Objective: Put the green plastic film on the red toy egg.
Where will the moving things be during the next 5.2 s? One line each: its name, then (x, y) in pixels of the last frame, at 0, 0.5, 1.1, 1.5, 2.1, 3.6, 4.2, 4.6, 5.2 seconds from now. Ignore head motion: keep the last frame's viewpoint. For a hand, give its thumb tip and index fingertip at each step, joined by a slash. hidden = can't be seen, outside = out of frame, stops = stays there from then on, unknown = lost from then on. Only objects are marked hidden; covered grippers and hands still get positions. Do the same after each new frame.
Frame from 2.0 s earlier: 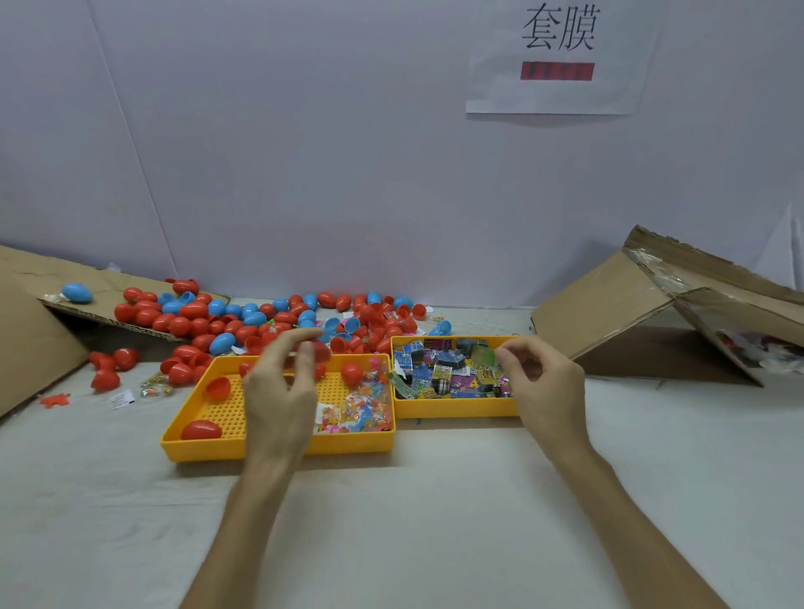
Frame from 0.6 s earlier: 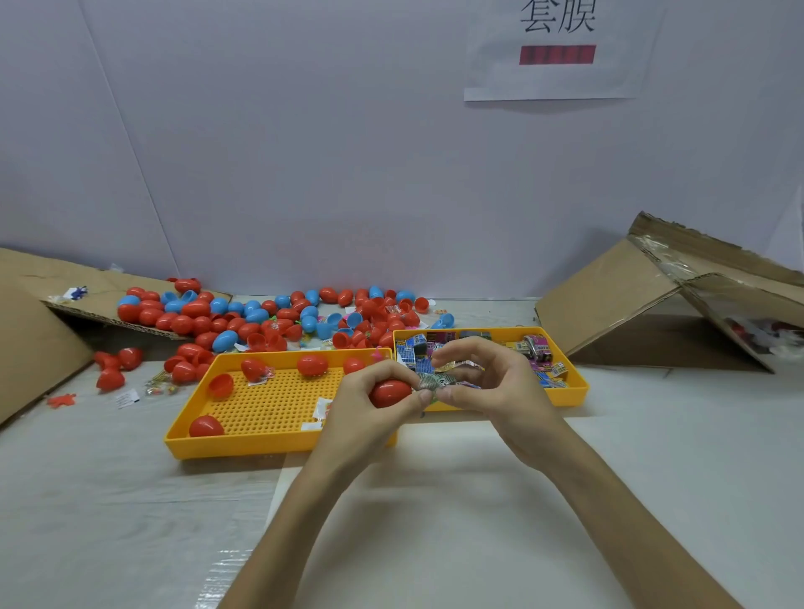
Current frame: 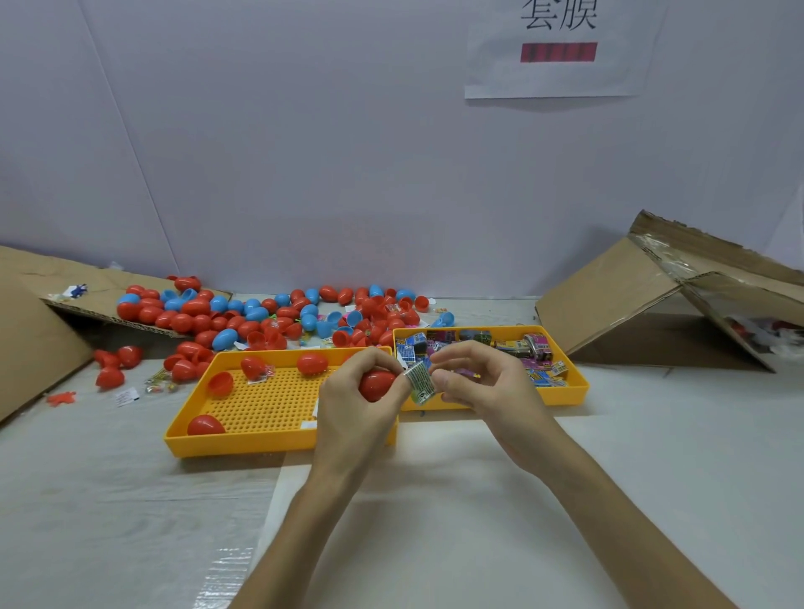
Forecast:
red toy egg: (377, 384) (387, 389) (403, 368) (409, 375) (410, 377) stops
green printed plastic film: (420, 382) (429, 384) (438, 358) (432, 365) (423, 369) (425, 373) (426, 374) (425, 374) (431, 367)
left hand: (412, 373)/(406, 369) (423, 379)/(418, 380) (395, 352)/(412, 340) (400, 355)/(424, 353) (399, 355)/(419, 355) (415, 370)/(420, 350) (416, 370)/(422, 355) (417, 373)/(422, 357) (422, 376)/(425, 358)
right hand: (430, 375)/(430, 360) (434, 381)/(438, 362) (463, 357)/(452, 324) (456, 360)/(444, 325) (434, 380)/(439, 357) (429, 378)/(429, 377) (428, 380)/(429, 376) (425, 380)/(429, 376) (426, 377)/(429, 358)

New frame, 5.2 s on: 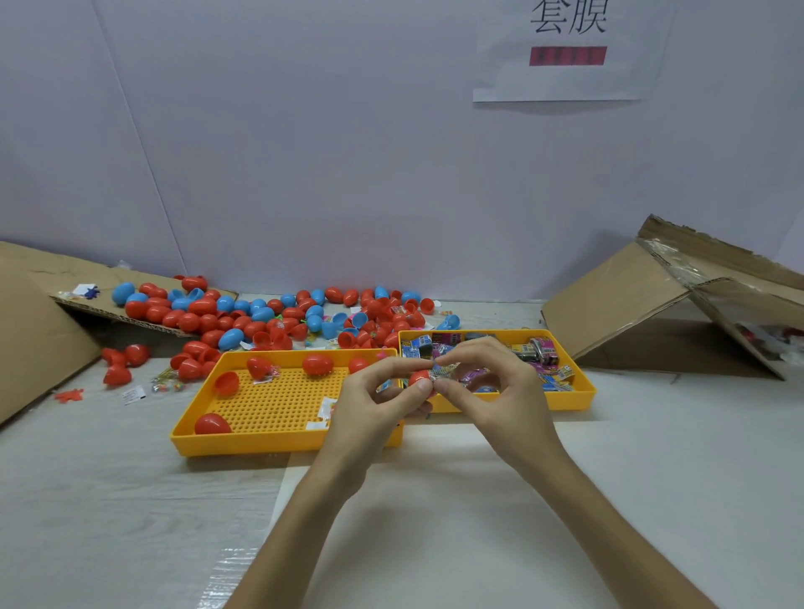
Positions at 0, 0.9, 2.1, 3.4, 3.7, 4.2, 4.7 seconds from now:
red toy egg: (422, 379) (423, 371) (429, 361) stops
green printed plastic film: (437, 370) (422, 357) stops
left hand: (428, 378)/(432, 361) (426, 377)/(418, 356) (424, 373)/(433, 354) (425, 357)/(450, 353) (417, 360)/(451, 354) (419, 363)/(451, 356) (425, 365)/(452, 359)
right hand: (432, 380)/(436, 361) (425, 388)/(433, 356) (436, 378)/(447, 346) (437, 379)/(441, 352) stops

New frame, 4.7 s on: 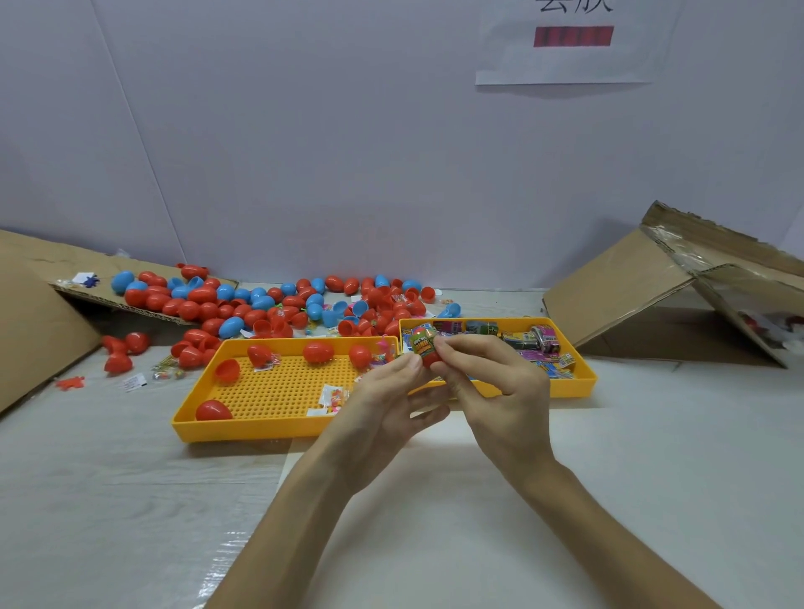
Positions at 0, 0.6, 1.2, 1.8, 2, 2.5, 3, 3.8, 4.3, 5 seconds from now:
red toy egg: (428, 350) (428, 353) (420, 354) (429, 357) (435, 364) (436, 367) (437, 368) (426, 357) (426, 363) (425, 364)
green printed plastic film: (422, 339) (423, 343) (421, 342) (427, 347) (431, 353) (434, 356) (435, 358) (426, 346) (431, 356) (434, 364)
left hand: (426, 351)/(453, 345) (424, 352)/(430, 327) (420, 344)/(434, 323) (438, 362)/(439, 325) (444, 374)/(438, 330) (447, 377)/(441, 336) (446, 373)/(439, 336) (431, 367)/(433, 322) (432, 368)/(422, 325) (415, 354)/(415, 351)
right hand: (442, 363)/(441, 337) (432, 367)/(442, 318) (445, 356)/(446, 345) (452, 354)/(450, 354) (454, 355)/(454, 360) (456, 357)/(458, 363) (456, 361)/(456, 365) (442, 357)/(446, 340) (435, 367)/(444, 352) (431, 374)/(433, 353)

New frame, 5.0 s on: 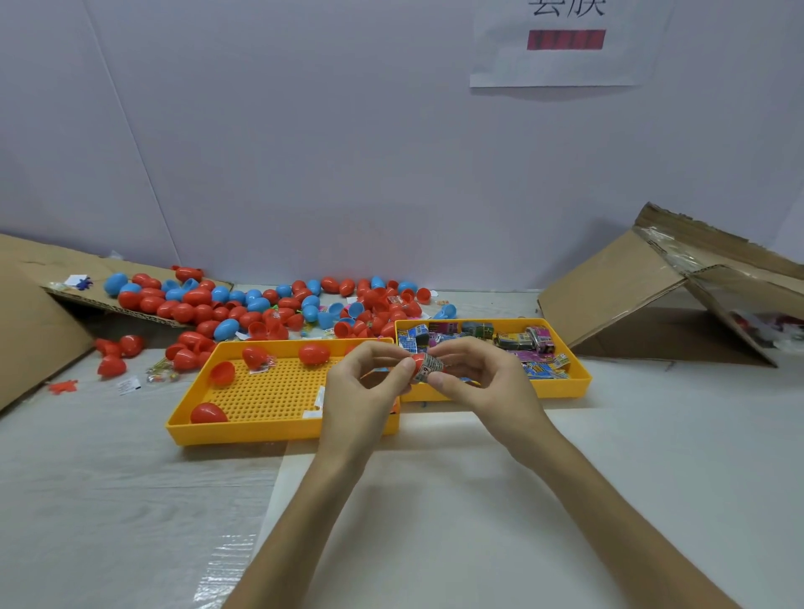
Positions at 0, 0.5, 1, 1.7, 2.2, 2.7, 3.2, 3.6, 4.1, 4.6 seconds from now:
red toy egg: (421, 365) (453, 352) (475, 335) hidden hidden hidden hidden hidden hidden hidden
green printed plastic film: (430, 365) (460, 356) (475, 335) hidden hidden hidden hidden hidden hidden hidden
red toy egg: (314, 354) (324, 352) (333, 342) (357, 338) (362, 342) (380, 344) (403, 347) (407, 343) (389, 343) (388, 348)
green printed plastic film: hidden (407, 369) (407, 369) (407, 369) (414, 354) (421, 336) (430, 340) (444, 343) (416, 340) (421, 355)
left hand: (411, 355)/(410, 352) (327, 358)/(317, 317) (327, 339)/(326, 317) (360, 338)/(362, 315) (348, 332)/(366, 325) (399, 329)/(407, 333) (403, 325)/(417, 334) (436, 338)/(436, 346) (414, 346)/(413, 348) (422, 351)/(417, 355)
right hand: (426, 375)/(429, 354) (464, 343)/(450, 345) (483, 331)/(471, 329) (472, 333)/(459, 329) (396, 358)/(401, 370) (425, 337)/(418, 334) (431, 355)/(427, 329) (448, 346)/(440, 307) (439, 339)/(433, 308) (429, 352)/(416, 325)

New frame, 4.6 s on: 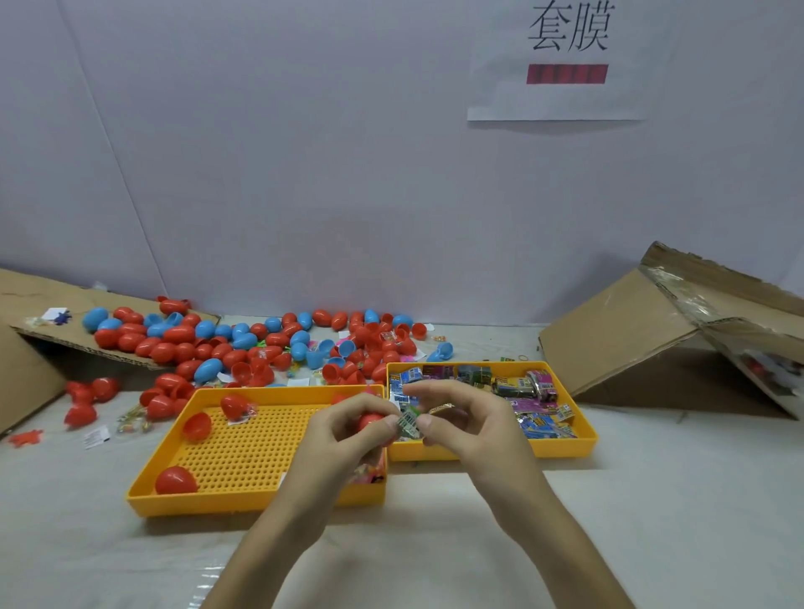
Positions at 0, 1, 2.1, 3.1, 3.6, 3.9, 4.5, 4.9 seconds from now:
red toy egg: (371, 423) (395, 400) (390, 409) (391, 410) (393, 416) (396, 419) (395, 417) (402, 408)
green printed plastic film: (410, 422) (434, 394) (411, 410) (409, 410) (409, 415) (414, 413) (413, 409) (411, 396)
left hand: (410, 418)/(406, 419) (394, 409)/(396, 374) (400, 414)/(399, 388) (404, 417)/(405, 387) (411, 422)/(412, 391) (415, 423)/(413, 395) (413, 426)/(408, 393) (408, 428)/(405, 398)
right hand: (418, 418)/(403, 390) (433, 398)/(435, 391) (414, 409)/(419, 395) (415, 405)/(416, 407) (415, 407)/(415, 408) (410, 413)/(418, 394) (404, 409)/(424, 385) (409, 403)/(436, 408)

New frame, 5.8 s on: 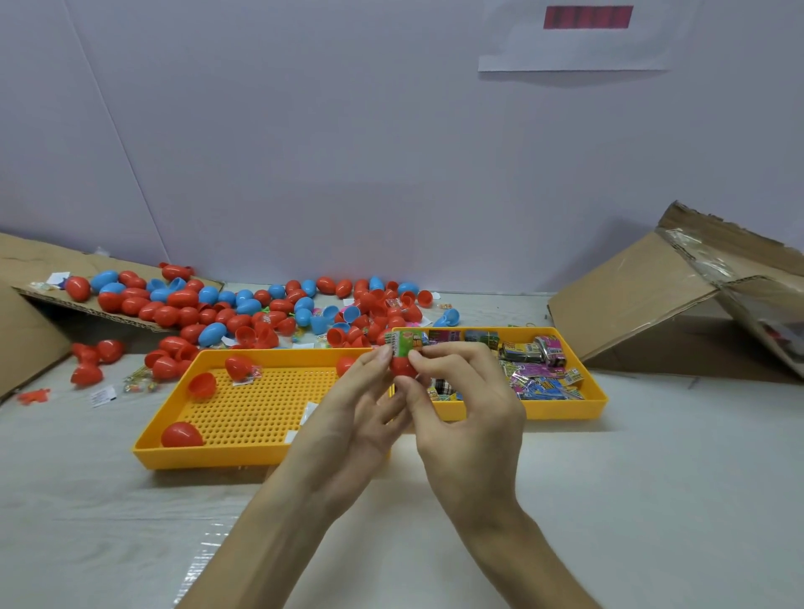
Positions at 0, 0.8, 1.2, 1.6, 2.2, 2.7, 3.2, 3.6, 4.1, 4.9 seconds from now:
left hand: (394, 349)/(409, 341) (394, 351)/(418, 342) (394, 352)/(419, 342) (407, 352)/(424, 344) (401, 345)/(431, 346) (399, 350)/(435, 349) (394, 356)/(434, 351) (402, 351)/(424, 341) (392, 351)/(418, 335) (432, 379)/(417, 333)
right hand: (406, 376)/(414, 358) (406, 373)/(421, 346) (403, 369)/(423, 337) (409, 374)/(422, 346) (406, 373)/(420, 337) (407, 368)/(424, 334) (406, 368)/(427, 328) (408, 373)/(416, 338) (420, 359)/(419, 345) (441, 357)/(442, 361)

